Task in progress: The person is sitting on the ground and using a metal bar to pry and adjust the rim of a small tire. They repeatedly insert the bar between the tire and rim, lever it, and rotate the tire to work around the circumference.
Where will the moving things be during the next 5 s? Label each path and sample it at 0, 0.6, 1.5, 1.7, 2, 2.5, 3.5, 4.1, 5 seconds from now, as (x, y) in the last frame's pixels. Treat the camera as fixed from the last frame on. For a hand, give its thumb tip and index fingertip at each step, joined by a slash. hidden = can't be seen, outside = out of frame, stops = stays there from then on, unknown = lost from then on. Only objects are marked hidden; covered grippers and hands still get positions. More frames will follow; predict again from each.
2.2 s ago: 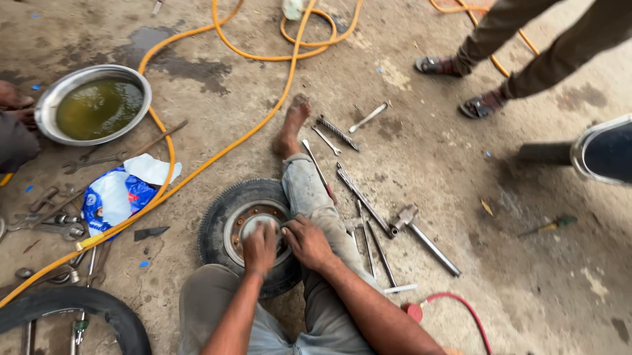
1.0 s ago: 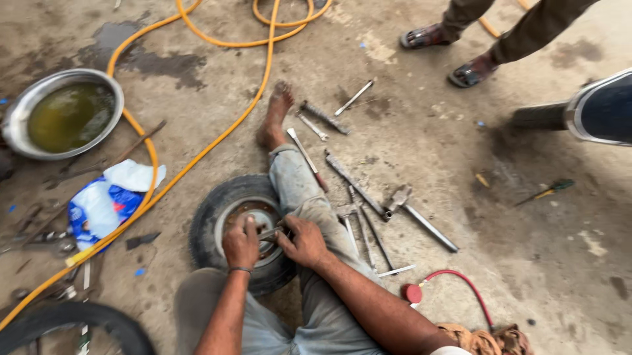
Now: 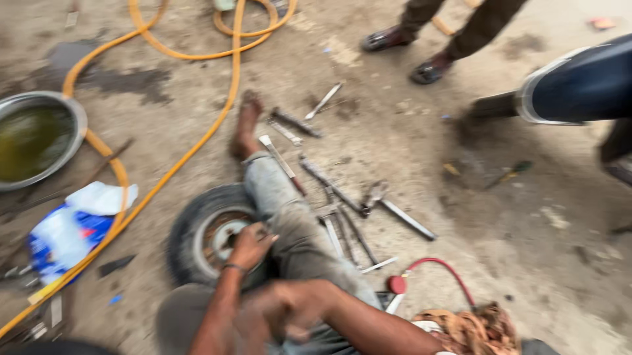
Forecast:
metal T-handle wrench bar: (263, 235) (266, 230) (247, 242) (243, 245) (237, 249) (243, 248) (247, 243) (245, 243) (241, 242)
left hand: (278, 233)/(271, 230) (264, 236)/(262, 220) (261, 247)/(251, 231) (270, 244)/(262, 238) (253, 243)/(212, 233) (272, 255)/(248, 228) (236, 220)/(237, 220) (272, 250)/(251, 230) (261, 243)/(230, 227)
right hand: (284, 326)/(251, 322) (272, 237)/(281, 235) (272, 234)/(281, 237) (273, 234)/(281, 239) (287, 217)/(285, 215) (296, 239)/(261, 246) (257, 251)/(264, 243) (278, 224)/(281, 229) (286, 226)/(283, 229)

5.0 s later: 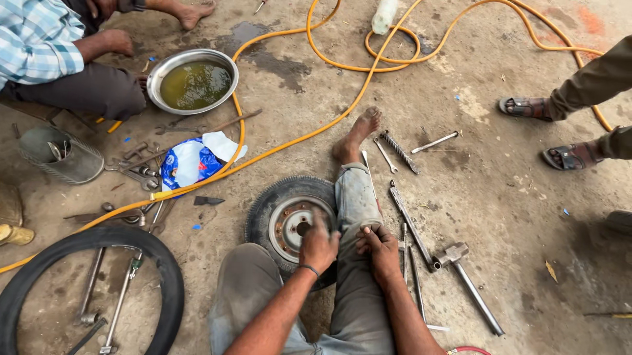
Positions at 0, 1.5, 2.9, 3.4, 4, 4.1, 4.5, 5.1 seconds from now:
metal T-handle wrench bar: (322, 225) (325, 250) (308, 232) (326, 233) (330, 259) (327, 257) (337, 238) (354, 230)
left hand: (339, 234)/(318, 208) (342, 224)/(343, 228) (314, 220)/(302, 217) (333, 219)/(331, 224) (305, 238)/(308, 240) (305, 236)/(309, 238) (338, 235)/(347, 235) (330, 212)/(338, 211)
right hand: (366, 229)/(362, 231) (358, 227)/(355, 228) (362, 224)/(357, 225) (359, 230)/(355, 229) (330, 257)/(303, 235) (330, 255)/(308, 232) (326, 252)/(326, 248) (350, 230)/(354, 230)

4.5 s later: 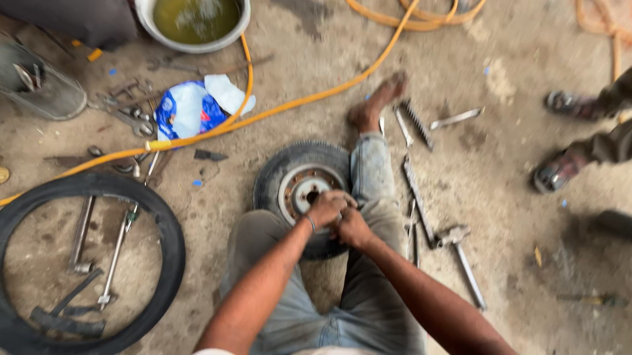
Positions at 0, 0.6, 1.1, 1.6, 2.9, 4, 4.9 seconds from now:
small tire with rusty metal rim: (310, 199) (310, 199) (310, 199) (310, 199) (310, 199) (310, 199) (308, 180)
metal T-handle wrench bar: (342, 207) (362, 201) (371, 189) (369, 187) (340, 214) (341, 204) (348, 157)
left hand: (343, 203)/(352, 204) (339, 180)/(346, 179) (336, 215)/(350, 195) (334, 214)/(349, 198) (348, 195)/(356, 192) (346, 190)/(349, 192) (274, 166)/(277, 161)
right hand: (330, 221)/(329, 216) (358, 201)/(361, 201) (363, 194)/(367, 202) (357, 190)/(363, 198) (337, 228)/(337, 218) (335, 210)/(338, 202) (342, 166)/(347, 169)

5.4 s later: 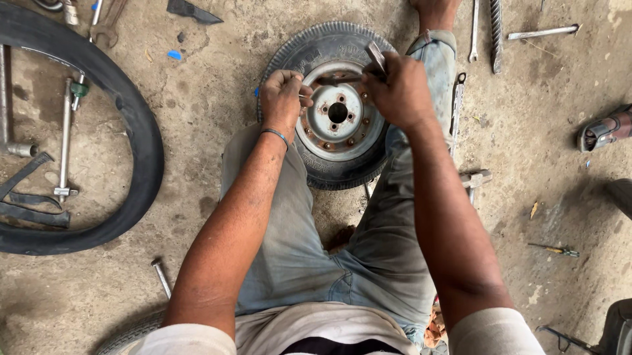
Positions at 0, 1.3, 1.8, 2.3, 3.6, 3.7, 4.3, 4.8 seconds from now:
small tire with rusty metal rim: (336, 108) (334, 137) (348, 141) (358, 131) (363, 127) (364, 126) (360, 131) (361, 134)
metal T-handle wrench bar: (373, 61) (341, 67) (354, 91) (338, 79) (317, 50) (318, 50) (318, 61) (370, 57)
left hand: (298, 78)/(302, 78) (359, 71)/(322, 38) (378, 88)/(353, 80) (357, 52)/(295, 4) (327, 31)/outside (335, 40)/outside (325, 30)/outside (362, 77)/(370, 54)
right hand: (363, 76)/(369, 75) (339, 167)/(350, 162) (340, 160)/(348, 155) (336, 154)/(344, 149) (338, 151)/(346, 143) (339, 150)/(347, 144) (341, 153)/(347, 147) (342, 154)/(350, 149)

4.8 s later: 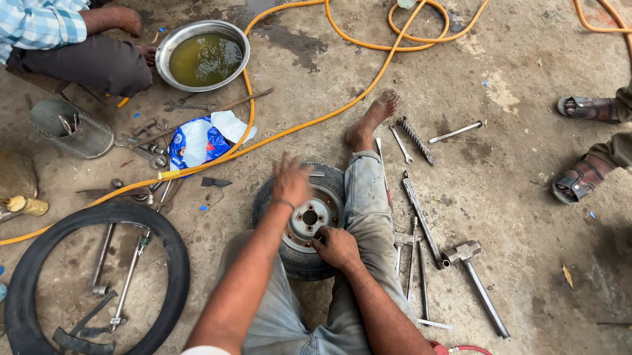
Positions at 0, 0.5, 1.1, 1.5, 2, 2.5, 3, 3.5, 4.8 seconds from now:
metal T-handle wrench bar: (312, 175) (280, 185) (297, 184) (280, 185) (299, 188) (282, 181) (285, 179) (269, 180) (303, 175)
left hand: (310, 187)/(313, 173) (285, 171)/(250, 161) (310, 175)/(300, 186) (286, 178)/(264, 150) (316, 179)/(300, 166) (286, 182)/(278, 171) (297, 174)/(292, 178) (279, 176)/(246, 161) (303, 186)/(308, 170)

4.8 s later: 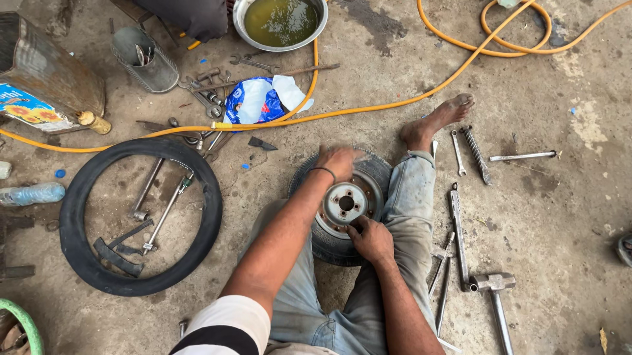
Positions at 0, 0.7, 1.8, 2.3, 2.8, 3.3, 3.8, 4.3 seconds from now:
metal T-handle wrench bar: (354, 158) (345, 157) (329, 161) (344, 168) (344, 169) (339, 153) (349, 169) (355, 172)
left hand: (351, 169)/(359, 154) (344, 164)/(341, 137) (337, 161)/(317, 144) (364, 175)/(345, 172) (352, 172)/(351, 141) (336, 168)/(340, 147) (352, 177)/(354, 160) (370, 185)/(348, 178)

